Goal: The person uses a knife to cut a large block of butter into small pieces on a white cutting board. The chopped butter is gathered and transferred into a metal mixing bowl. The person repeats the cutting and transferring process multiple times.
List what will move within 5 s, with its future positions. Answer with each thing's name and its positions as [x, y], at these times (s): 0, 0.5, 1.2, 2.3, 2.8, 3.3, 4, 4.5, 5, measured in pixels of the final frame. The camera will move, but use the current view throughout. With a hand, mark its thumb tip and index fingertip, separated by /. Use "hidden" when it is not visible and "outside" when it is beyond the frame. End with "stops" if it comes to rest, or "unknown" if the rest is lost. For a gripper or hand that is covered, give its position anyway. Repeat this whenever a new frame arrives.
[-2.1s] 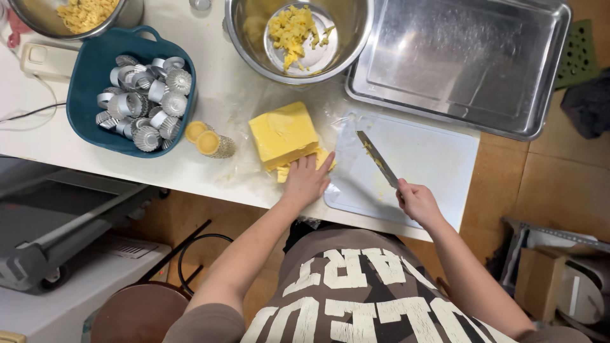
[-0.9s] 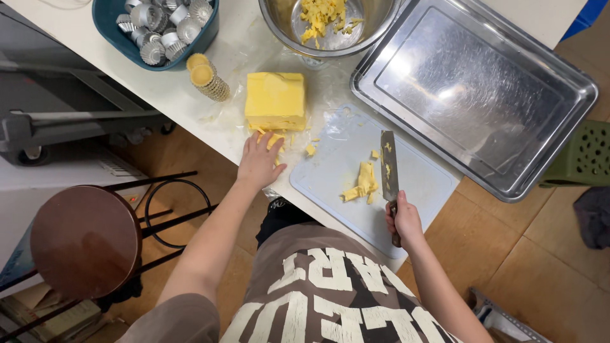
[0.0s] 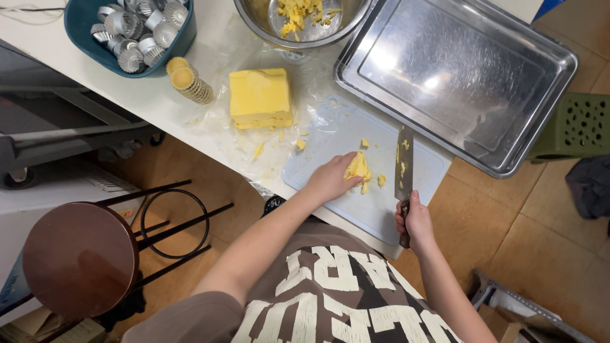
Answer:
kitchen knife with dark handle: [404, 176] [395, 170] [406, 173] [409, 171] [288, 135] [279, 117] [280, 115] [281, 125] [278, 127]
small butter chunk: [300, 144] [305, 139] [332, 164] hidden hidden hidden hidden hidden hidden
left hand: [358, 178]/[352, 152] [304, 149]/[311, 140] [338, 169]/[337, 158] [349, 179]/[349, 168] [226, 97]/[220, 87] [260, 87]/[245, 69] [257, 85]/[239, 68] [254, 88]/[237, 68] [260, 94]/[243, 70]
right hand: [416, 191]/[400, 211] [407, 184]/[394, 205] [418, 187]/[403, 208] [421, 187]/[408, 208] [306, 143]/[324, 139] [285, 121]/[312, 126] [284, 119]/[310, 123] [285, 125]/[308, 130] [280, 127]/[307, 134]

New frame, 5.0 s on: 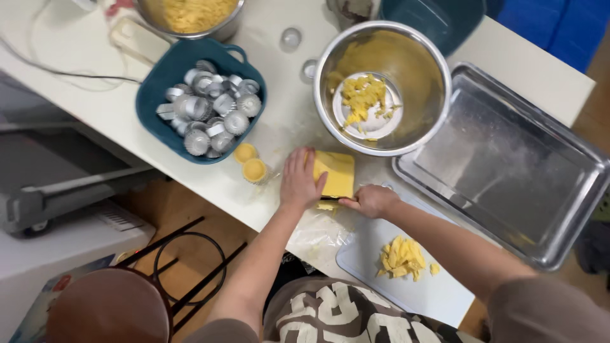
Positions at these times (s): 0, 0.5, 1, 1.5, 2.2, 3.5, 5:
kitchen knife with dark handle: [334, 198] [330, 196] [354, 203] [424, 235] [473, 272] [420, 239] [425, 248]
long butter slice: [326, 206] [326, 206] [326, 206] [336, 197] [409, 235] [405, 226] [405, 226]
left hand: [324, 171]/[309, 146] [326, 176]/[313, 148] [311, 208]/[310, 197] [326, 201]/[334, 193] [414, 253]/[422, 236] [333, 208]/[326, 188] [342, 209]/[345, 196]
right hand: [340, 202]/[359, 206] [332, 201]/[354, 201] [381, 215]/[389, 228] [438, 258]/[423, 279] [482, 293]/[460, 308] [427, 261]/[409, 276] [438, 270]/[423, 287]

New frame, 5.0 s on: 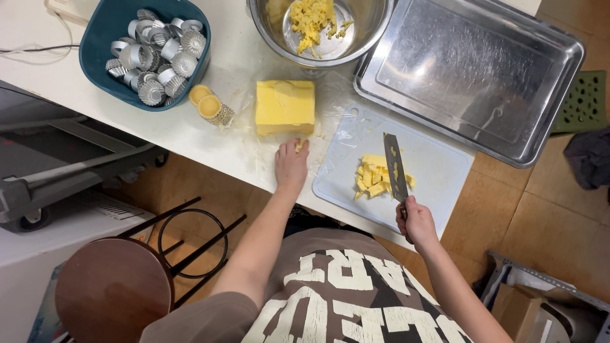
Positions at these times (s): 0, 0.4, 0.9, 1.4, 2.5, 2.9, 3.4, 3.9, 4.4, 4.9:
kitchen knife with dark handle: [396, 176] [408, 176] [436, 177] [435, 177] [433, 172] [454, 182] [441, 169] [299, 139] [280, 124] [278, 122]
left hand: [307, 155]/[307, 142] [285, 150]/[288, 145] [365, 169]/[373, 161] [369, 178]/[371, 168] [323, 157]/[319, 148] [376, 170]/[380, 168] [350, 174]/[353, 164] [226, 117]/[239, 104] [274, 71]/[269, 62] [263, 70]/[269, 76]
right hand: [411, 195]/[400, 216] [422, 195]/[409, 217] [449, 198]/[429, 218] [447, 197]/[428, 217] [442, 195]/[419, 214] [461, 207]/[436, 224] [453, 190]/[435, 210] [327, 147]/[344, 159] [288, 127]/[314, 146] [283, 125]/[310, 143]

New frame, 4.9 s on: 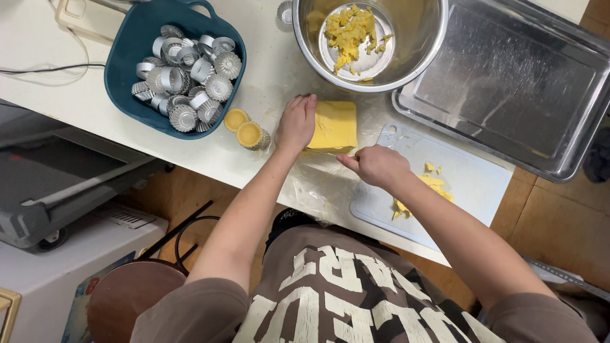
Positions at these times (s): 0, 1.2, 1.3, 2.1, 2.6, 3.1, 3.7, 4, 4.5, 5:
kitchen knife with dark handle: [330, 152] [328, 157] [335, 158] [437, 179] [496, 193] [483, 200] [409, 192] [356, 168] [338, 153] [337, 177]
small butter scraps: hidden [301, 159] [301, 159] [312, 153] [385, 180] [411, 193] hidden hidden hidden hidden
left hand: [313, 96]/[313, 99] [282, 141]/[288, 124] [285, 154]/[287, 142] [314, 165]/[316, 161] [396, 181]/[394, 173] [431, 229]/[433, 196] [317, 181]/[302, 159] [310, 190]/[296, 169] [309, 195]/[294, 175] [304, 192]/[295, 178]
right hand: [338, 158]/[362, 173] [346, 160]/[361, 171] [358, 164]/[374, 177] [459, 200]/[451, 225] [509, 217]/[483, 236] [499, 220]/[478, 238] [435, 208]/[440, 228] [376, 178]/[394, 178] [356, 162]/[375, 164] [355, 173]/[374, 194]

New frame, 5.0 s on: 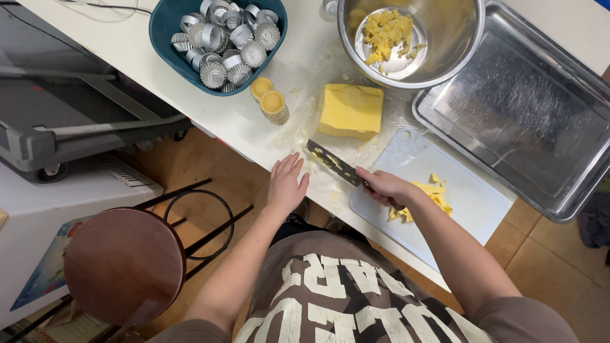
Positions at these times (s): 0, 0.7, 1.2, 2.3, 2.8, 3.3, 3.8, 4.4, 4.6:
kitchen knife with dark handle: [341, 169] [442, 240] [457, 267] [474, 250] [451, 184] [377, 145] [367, 135] [369, 144] [364, 143]
left hand: [306, 175]/[301, 160] [449, 250]/[447, 185] [471, 250]/[469, 192] [416, 225]/[422, 209] [405, 218]/[398, 209] [369, 111]/[358, 99] [356, 99]/[344, 85] [365, 117]/[346, 102] [364, 111]/[346, 91]
right hand: [359, 168]/[373, 192] [458, 248]/[452, 281] [474, 283]/[472, 316] [490, 264]/[481, 293] [474, 203]/[476, 231] [398, 148]/[414, 159] [385, 135]/[400, 148] [377, 151]/[397, 160] [373, 146]/[392, 156]

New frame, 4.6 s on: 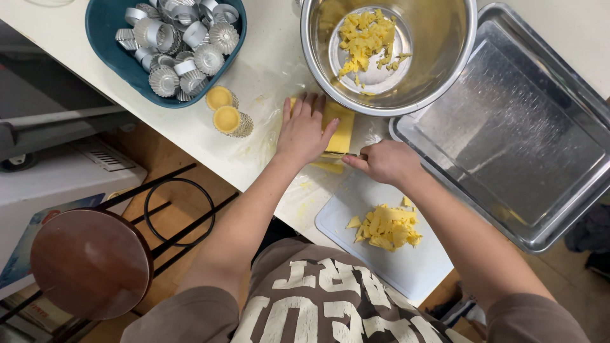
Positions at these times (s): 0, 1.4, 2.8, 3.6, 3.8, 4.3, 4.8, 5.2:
kitchen knife with dark handle: [335, 155] [397, 217] [329, 151] [325, 146] [323, 149] [326, 155] [378, 187] [393, 209]
large yellow butter block: [329, 129] [329, 129] [333, 124] [330, 120] [330, 123] [332, 127] [339, 120] [339, 120]
thin butter slice: [328, 167] [341, 156] hidden hidden hidden hidden hidden hidden
short butter strips: hidden hidden hidden hidden [302, 162] [302, 162] [316, 167] [324, 158]
left hand: [336, 120]/[319, 95] [330, 162]/[335, 152] [333, 109]/[320, 99] [322, 103]/[314, 88] [321, 108]/[313, 91] [316, 119]/[316, 97] [308, 172]/[316, 155] [313, 163]/[318, 154]
right hand: [343, 160]/[366, 169] [418, 239]/[413, 263] [334, 160]/[357, 172] [323, 152]/[347, 165] [321, 153]/[347, 169] [322, 164]/[345, 176] [396, 205]/[395, 233] [411, 233]/[400, 259]

